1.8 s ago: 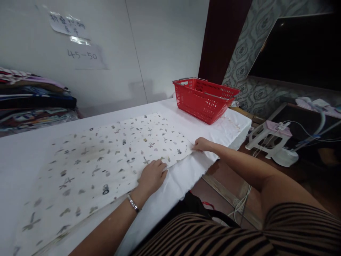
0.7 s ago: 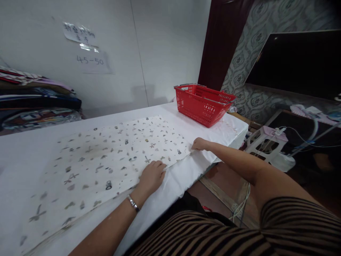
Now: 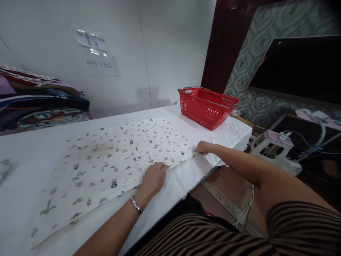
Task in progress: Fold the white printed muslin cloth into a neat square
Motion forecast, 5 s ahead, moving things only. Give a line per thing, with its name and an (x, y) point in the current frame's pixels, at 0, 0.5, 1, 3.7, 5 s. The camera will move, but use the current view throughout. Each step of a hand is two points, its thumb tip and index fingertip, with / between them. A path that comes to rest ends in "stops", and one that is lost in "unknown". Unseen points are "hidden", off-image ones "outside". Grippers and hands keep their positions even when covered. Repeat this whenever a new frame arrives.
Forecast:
left hand: (163, 173)/(167, 170) (160, 173)/(169, 166) (146, 181)/(157, 169) (109, 215)/(116, 193) (86, 166)/(77, 162)
right hand: (195, 153)/(199, 153) (200, 150)/(200, 150) (202, 154)/(201, 153) (140, 132)/(142, 127) (117, 136)/(120, 130)

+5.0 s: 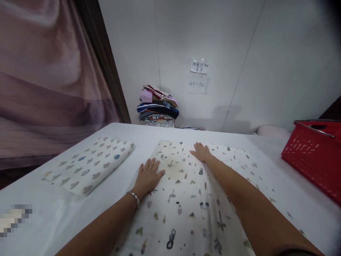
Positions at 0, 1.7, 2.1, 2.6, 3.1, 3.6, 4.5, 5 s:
white printed muslin cloth: (195, 182) (195, 182) (203, 191) (204, 195) (204, 192) (204, 194) (203, 193) (202, 191)
left hand: (162, 172)/(159, 162) (161, 194)/(161, 180) outside/(181, 236) outside/(178, 237) outside/(178, 236) outside/(179, 238) outside/(176, 235) outside/(180, 239)
right hand: (190, 151)/(193, 145) (305, 215)/(295, 207) outside outside outside outside outside outside

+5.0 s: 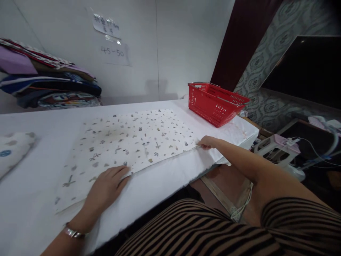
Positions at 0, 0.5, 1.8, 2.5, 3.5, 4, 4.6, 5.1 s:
left hand: (129, 178)/(130, 170) (158, 162)/(157, 163) (164, 142)/(164, 137) (160, 132)/(155, 128) (152, 116)/(148, 115) (164, 117)/(161, 114) (149, 127)/(147, 124) (138, 172)/(139, 161)

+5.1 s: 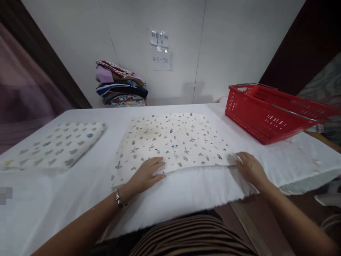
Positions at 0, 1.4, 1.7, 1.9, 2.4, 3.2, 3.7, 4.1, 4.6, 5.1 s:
left hand: (163, 174)/(165, 163) (173, 168)/(177, 169) (180, 168)/(182, 168) (182, 167)/(182, 168) (182, 166)/(182, 168) (182, 165)/(182, 167) (182, 164)/(181, 166) (182, 163)/(181, 166) (179, 166)/(183, 166) (183, 168)/(184, 168)
right hand: (237, 161)/(234, 156) (200, 163)/(198, 164) (200, 163)/(200, 166) (201, 165)/(198, 166) (201, 167)/(197, 166) (199, 165)/(197, 165) (196, 166)/(193, 163) (196, 164)/(193, 163) (197, 163)/(195, 165) (197, 167)/(193, 167)

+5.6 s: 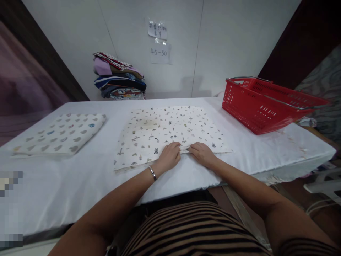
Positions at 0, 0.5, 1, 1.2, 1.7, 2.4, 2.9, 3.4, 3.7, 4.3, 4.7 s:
left hand: (178, 153)/(180, 153) (180, 156)/(183, 156) (182, 156)/(183, 158) (182, 156)/(183, 157) (181, 155)/(183, 155) (167, 159)/(171, 156) (135, 165)/(143, 162) (137, 165)/(145, 160) (152, 164)/(156, 164) (159, 163)/(160, 165) (158, 163)/(158, 167)
right hand: (191, 154)/(189, 153) (194, 155)/(192, 156) (194, 154)/(191, 153) (193, 155)/(191, 155) (189, 156)/(187, 155) (185, 158)/(183, 157) (183, 158)/(178, 156) (182, 157)/(180, 158) (182, 158)/(179, 158) (182, 161)/(177, 160) (173, 163)/(170, 163)

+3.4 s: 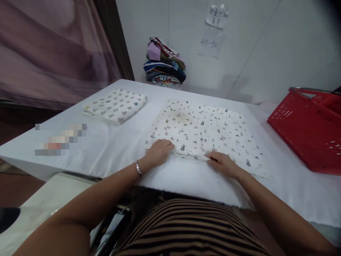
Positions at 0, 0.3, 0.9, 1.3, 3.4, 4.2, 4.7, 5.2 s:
white printed muslin cloth: (200, 127) (200, 128) (200, 128) (201, 129) (195, 131) (198, 117) (202, 115) (202, 117)
left hand: (165, 151)/(173, 149) (179, 156)/(182, 157) (186, 158)/(186, 160) (185, 157)/(183, 160) (170, 97)/(166, 96) (163, 110)/(160, 106) (185, 142)/(186, 141) (185, 138)/(187, 139)
right hand: (210, 160)/(206, 160) (209, 161)/(206, 160) (208, 164)/(202, 161) (199, 162)/(195, 161) (236, 112)/(239, 111) (239, 124)/(243, 121) (200, 144)/(197, 144) (197, 142)/(195, 143)

